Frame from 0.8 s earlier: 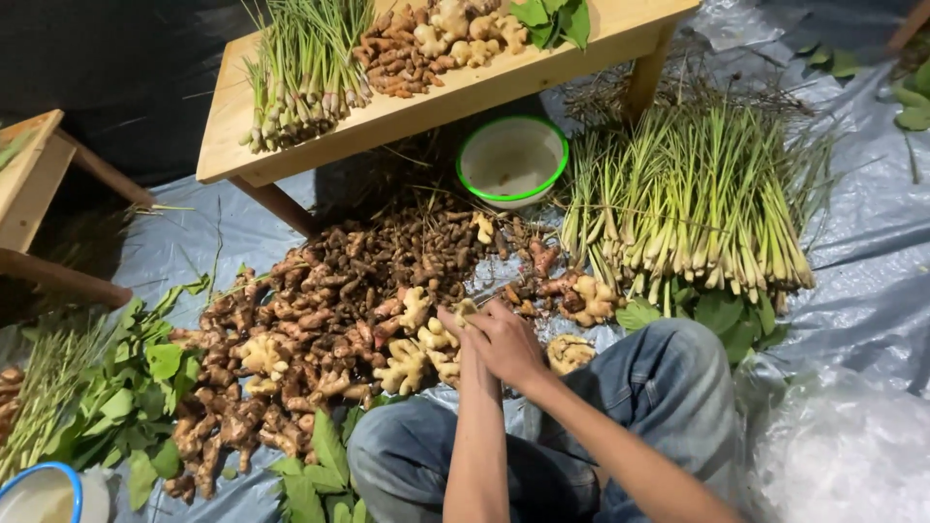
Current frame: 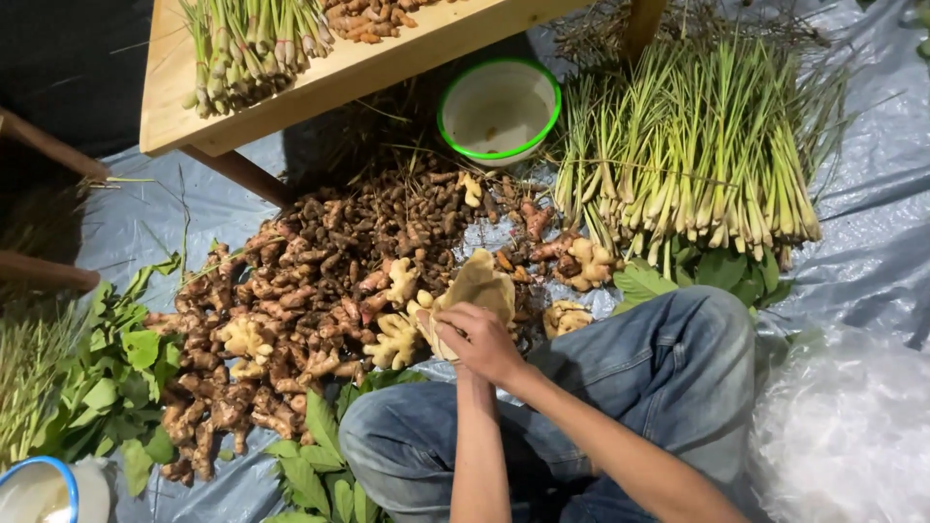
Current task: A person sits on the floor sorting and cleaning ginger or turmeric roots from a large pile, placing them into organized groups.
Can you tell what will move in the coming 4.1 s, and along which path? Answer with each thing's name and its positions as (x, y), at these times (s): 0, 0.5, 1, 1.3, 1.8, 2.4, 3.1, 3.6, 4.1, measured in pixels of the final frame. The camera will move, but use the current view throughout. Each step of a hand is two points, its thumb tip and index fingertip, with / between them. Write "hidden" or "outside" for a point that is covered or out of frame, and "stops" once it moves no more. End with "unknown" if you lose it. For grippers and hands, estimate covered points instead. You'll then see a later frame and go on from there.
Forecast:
tan work glove used as a cloth: (477, 295) (451, 285) (412, 296) (401, 289) (398, 292) (432, 299) (456, 307) (451, 287) (429, 288)
left hand: (434, 295)/(448, 289) (412, 282)/(434, 266) (376, 281)/(389, 254) (366, 273)/(376, 251) (361, 268)/(382, 256) (405, 274)/(423, 258) (436, 272)/(457, 261) (434, 278)/(448, 250) (412, 286)/(431, 271)
right hand: (440, 326)/(434, 319) (449, 336)/(428, 328) (496, 290)/(490, 286) (488, 297)/(491, 287) (479, 294)/(491, 291) (475, 272)/(481, 269) (431, 268)/(436, 245) (434, 256)/(440, 235) (427, 312)/(423, 277)

